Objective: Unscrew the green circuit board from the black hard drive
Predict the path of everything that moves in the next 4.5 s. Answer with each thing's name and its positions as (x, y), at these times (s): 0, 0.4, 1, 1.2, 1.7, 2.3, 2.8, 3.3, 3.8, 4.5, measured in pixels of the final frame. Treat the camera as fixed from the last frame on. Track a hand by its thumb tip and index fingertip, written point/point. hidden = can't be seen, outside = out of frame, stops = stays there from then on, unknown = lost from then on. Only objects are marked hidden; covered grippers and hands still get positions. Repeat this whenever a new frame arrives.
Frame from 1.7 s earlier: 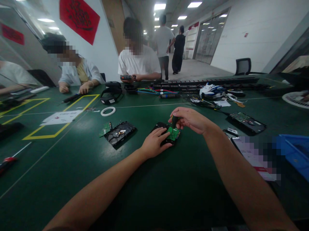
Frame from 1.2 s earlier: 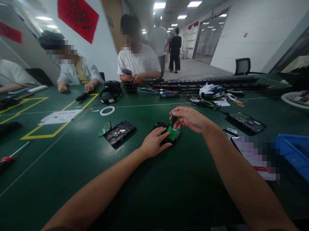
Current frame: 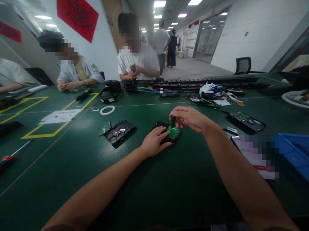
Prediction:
right hand: (171, 114)/(172, 116) (170, 116)/(170, 118) (174, 110)/(174, 113) (175, 110)/(176, 112) (176, 110)/(176, 112) (175, 109)/(175, 112) (174, 110)/(174, 114) (172, 112)/(174, 115) stops

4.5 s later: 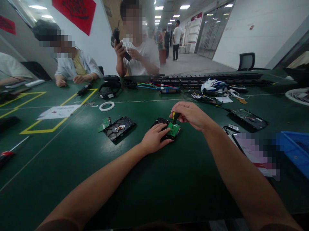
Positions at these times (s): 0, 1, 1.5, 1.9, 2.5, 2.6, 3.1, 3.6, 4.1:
black and yellow screwdriver: (175, 118) (173, 120) (175, 121) (172, 123) (172, 124) (173, 123) (174, 120) stops
right hand: (172, 109)/(173, 113) (170, 113)/(166, 117) (170, 115)/(170, 116) (169, 116)/(170, 118) (167, 118)/(169, 120) (167, 115)/(171, 119) (170, 111)/(170, 118) (170, 110)/(173, 114) (170, 112)/(169, 113)

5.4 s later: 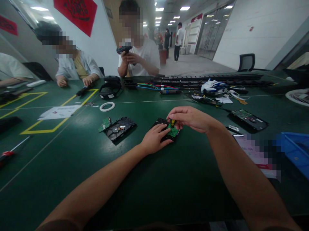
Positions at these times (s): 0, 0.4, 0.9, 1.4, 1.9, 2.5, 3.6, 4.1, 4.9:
right hand: (170, 118)/(169, 119) (168, 120)/(171, 118) (170, 114)/(170, 117) (171, 114)/(170, 117) (171, 113)/(171, 115) (172, 116)/(167, 118) (168, 119)/(172, 118) (169, 111)/(170, 118) (172, 118)/(170, 115)

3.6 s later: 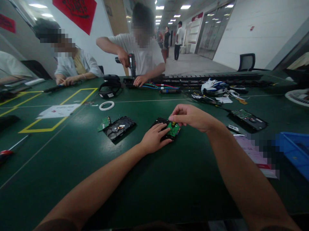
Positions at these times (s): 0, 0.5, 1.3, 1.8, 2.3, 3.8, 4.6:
black and yellow screwdriver: (174, 123) (175, 120) (176, 116) (175, 118) (176, 116) (179, 120) (180, 118)
right hand: (169, 119)/(173, 117) (170, 110)/(171, 117) (173, 118)/(170, 114) (172, 121)/(170, 118) (173, 119)/(171, 114) (178, 121)/(177, 119) (178, 121)/(177, 119)

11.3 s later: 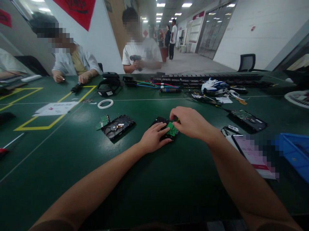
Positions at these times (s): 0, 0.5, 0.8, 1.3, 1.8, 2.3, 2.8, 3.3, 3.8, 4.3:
right hand: (176, 121)/(173, 120) (173, 117)/(176, 116) (174, 117)/(175, 117) (176, 121)/(173, 119) (174, 117)/(176, 116) (174, 117)/(177, 115) (175, 117)/(178, 115) (174, 119)/(177, 116) (172, 118)/(174, 113) (175, 120)/(172, 115)

